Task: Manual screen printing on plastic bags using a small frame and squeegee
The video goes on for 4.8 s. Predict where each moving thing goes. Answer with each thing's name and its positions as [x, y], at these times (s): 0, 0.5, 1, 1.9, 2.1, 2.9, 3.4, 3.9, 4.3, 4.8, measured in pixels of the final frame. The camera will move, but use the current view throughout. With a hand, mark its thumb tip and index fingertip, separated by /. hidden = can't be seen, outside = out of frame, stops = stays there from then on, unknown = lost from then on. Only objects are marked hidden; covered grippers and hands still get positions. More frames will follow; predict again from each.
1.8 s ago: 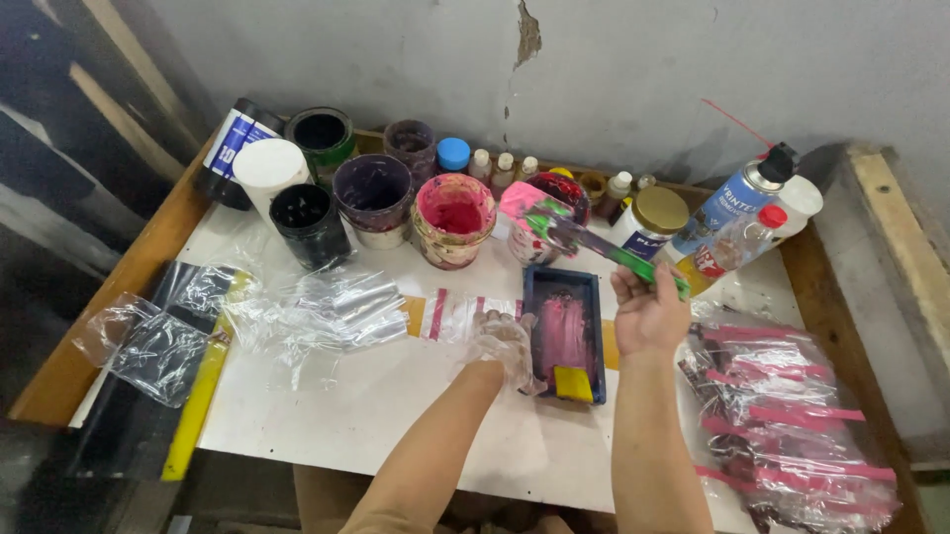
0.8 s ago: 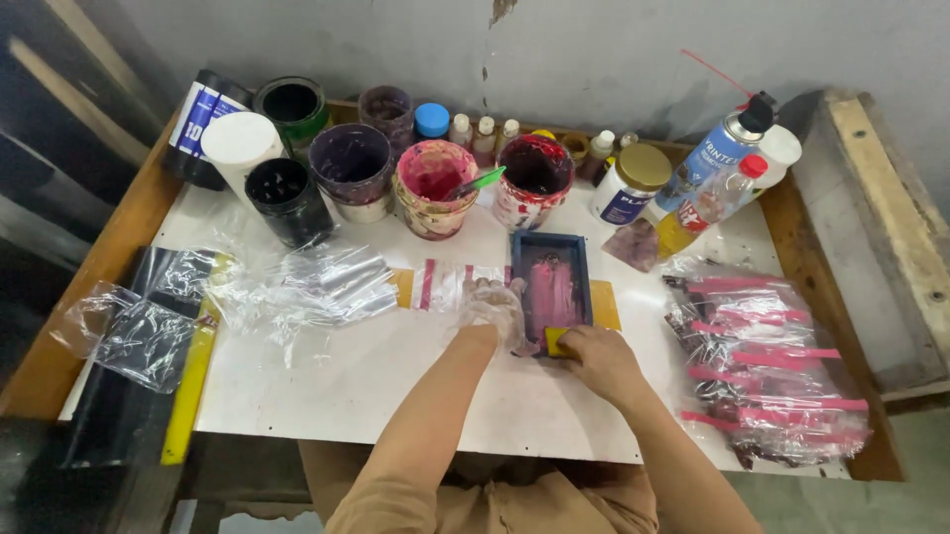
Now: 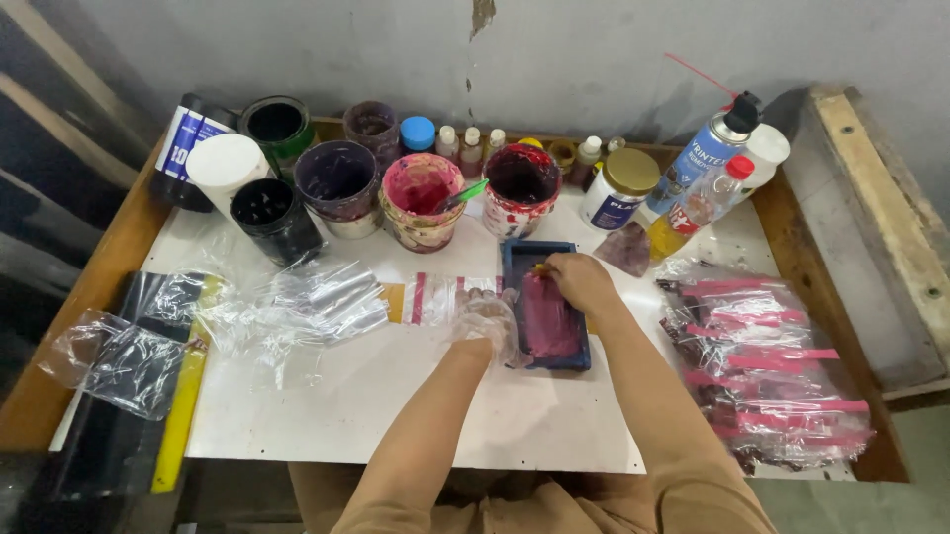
yellow squeegee: [542, 268] [538, 278] [537, 306] [547, 265] [547, 266] [536, 296] [544, 312] [538, 276] [538, 327] [545, 270]
right hand: [552, 270]/[547, 268] [553, 279]/[541, 280] [556, 309]/[544, 308] [555, 269]/[552, 264] [558, 269]/[552, 265] [551, 297]/[543, 299] [560, 315]/[551, 312] [548, 276]/[543, 280] [554, 328]/[547, 334] [554, 281]/[549, 278]

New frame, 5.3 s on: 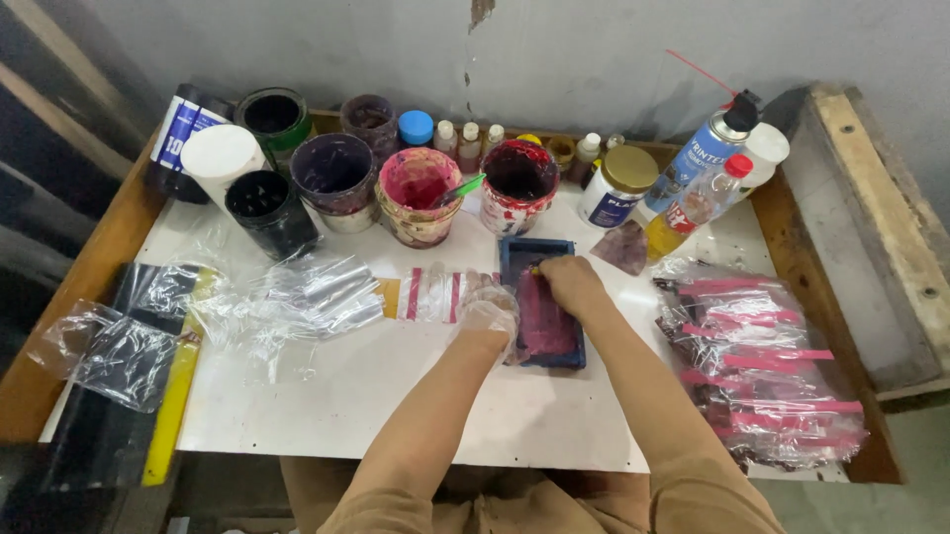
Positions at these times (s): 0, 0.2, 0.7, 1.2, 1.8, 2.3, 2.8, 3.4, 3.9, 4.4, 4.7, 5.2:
small blue screen printing frame: [542, 303] [542, 303] [542, 303] [542, 303] [542, 303] [542, 303] [532, 299] [533, 298] [566, 285] [612, 295] [623, 292] [622, 296]
yellow squeegee: [536, 270] [531, 303] [538, 295] [532, 280] [541, 330] [542, 351] [543, 351] [545, 352] [589, 335] [632, 350] stops
left hand: [517, 313]/[512, 311] [521, 300]/[510, 307] [518, 303]/[509, 304] [520, 309]/[515, 314] [516, 317]/[504, 300] [416, 326]/[409, 327] [479, 332]/[465, 309] [480, 334]/[470, 315] [478, 336]/[468, 314] [475, 330]/[458, 302] [477, 331]/[463, 303] [590, 332]/[578, 293]
right hand: [550, 273]/[544, 277] [546, 311]/[537, 309] [552, 298]/[544, 298] [546, 279]/[539, 288] [554, 338]/[547, 337] [579, 352]/[585, 337] [564, 341]/[580, 333] [569, 342]/[578, 332] [602, 331]/[596, 327] [647, 342]/[643, 334] [660, 346]/[654, 335] [660, 347]/[654, 339]

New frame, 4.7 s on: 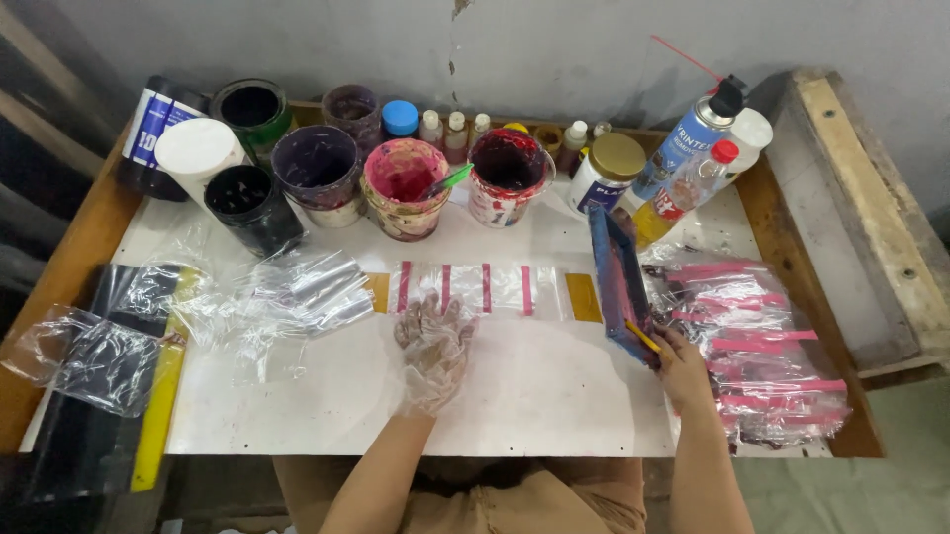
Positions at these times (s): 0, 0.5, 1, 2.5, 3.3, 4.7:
small blue screen printing frame: [622, 286] [620, 291] [590, 294] [572, 294] [561, 298] [559, 298]
yellow squeegee: [641, 337] [637, 340] [604, 352] [589, 348] [579, 348] [578, 350]
left hand: [477, 328]/[462, 301] [588, 325]/[576, 287] [525, 311]/[524, 294] [543, 364]/[525, 340] [542, 373]/[521, 332] [532, 361]/[514, 326]
right hand: [657, 337]/[651, 326] [657, 339]/[651, 330] [623, 344]/[626, 333] [607, 337]/[612, 327] [598, 337]/[603, 327] [598, 337]/[604, 328]

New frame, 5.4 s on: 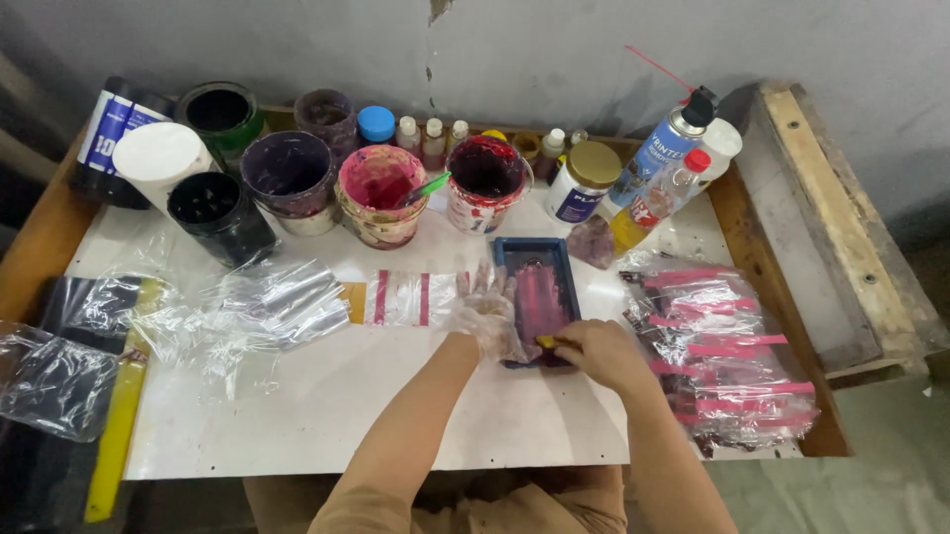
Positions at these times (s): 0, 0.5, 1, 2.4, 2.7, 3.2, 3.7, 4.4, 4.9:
yellow squeegee: [548, 343] [537, 268] [537, 274] [527, 289] [538, 326] [530, 267] [525, 280] [530, 270] [527, 310]
left hand: [455, 288]/[456, 270] [439, 318]/[445, 284] [445, 328]/[454, 294] [505, 307]/[517, 277] unknown
right hand: [557, 350]/[557, 341] [547, 269]/[545, 265] [546, 283]/[540, 279] [542, 293]/[535, 296] [553, 332]/[547, 340] [549, 276]/[539, 276] [536, 289]/[528, 288] [549, 281]/[542, 279] [542, 311]/[537, 320]

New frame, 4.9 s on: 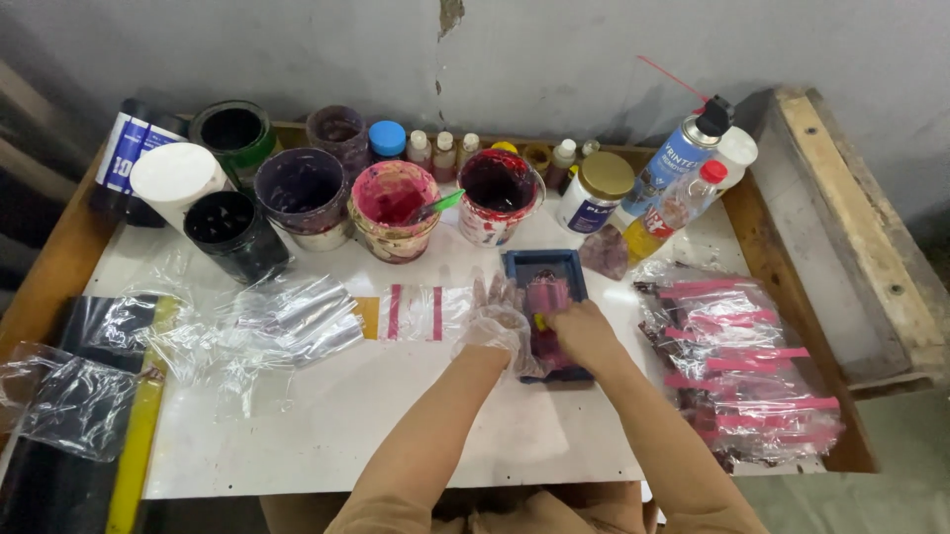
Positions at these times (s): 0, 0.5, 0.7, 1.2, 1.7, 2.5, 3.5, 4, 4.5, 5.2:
small blue screen printing frame: [549, 316] [549, 316] [549, 316] [549, 316] [549, 316] [549, 316] [561, 316] [561, 316] [623, 303] [404, 391]
yellow squeegee: [542, 322] [555, 291] [550, 279] [552, 351] [545, 295] [563, 364] [570, 365] [570, 365] [643, 356] [452, 431]
right hand: [557, 324]/[552, 333] [569, 300]/[561, 297] [563, 283]/[557, 286] [569, 351]/[560, 358] [560, 295]/[548, 301] [575, 380]/[565, 363] [585, 342]/[601, 327] [593, 340]/[599, 329] [653, 342]/[649, 328] [457, 383]/[449, 362]

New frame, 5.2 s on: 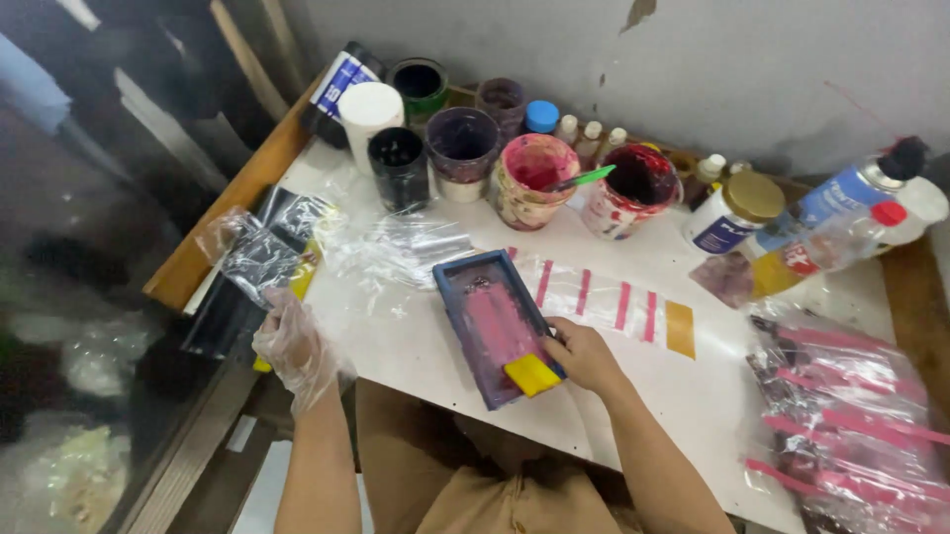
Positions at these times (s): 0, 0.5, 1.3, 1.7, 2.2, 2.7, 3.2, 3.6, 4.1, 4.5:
small blue screen printing frame: [499, 326] [479, 364] [337, 345] [320, 331] [332, 324] stops
yellow squeegee: [531, 375] [528, 402] [394, 375] [383, 343] [391, 340] stops
clear plastic bag with pink stripes: [579, 291] [579, 291] [579, 291] [579, 291] [579, 291] [579, 291] [576, 289] [585, 283] [600, 295] [625, 299]
left hand: [297, 297]/[288, 306] [302, 300]/[314, 314] [207, 351]/[241, 365] [227, 352]/[247, 371] [473, 263]/[470, 282] [492, 222]/[484, 238] [497, 276]/[488, 289] [480, 272]/[476, 294] [482, 274]/[485, 295] [510, 275]/[519, 303]
right hand: [542, 342]/[537, 323] [531, 361]/[523, 345] [396, 334]/[388, 316] [381, 305]/[375, 283] [568, 332]/[569, 326] [687, 302]/[687, 294] [659, 304]/[661, 304] [667, 301]/[665, 298] [684, 300]/[683, 291] [712, 306]/[713, 296]

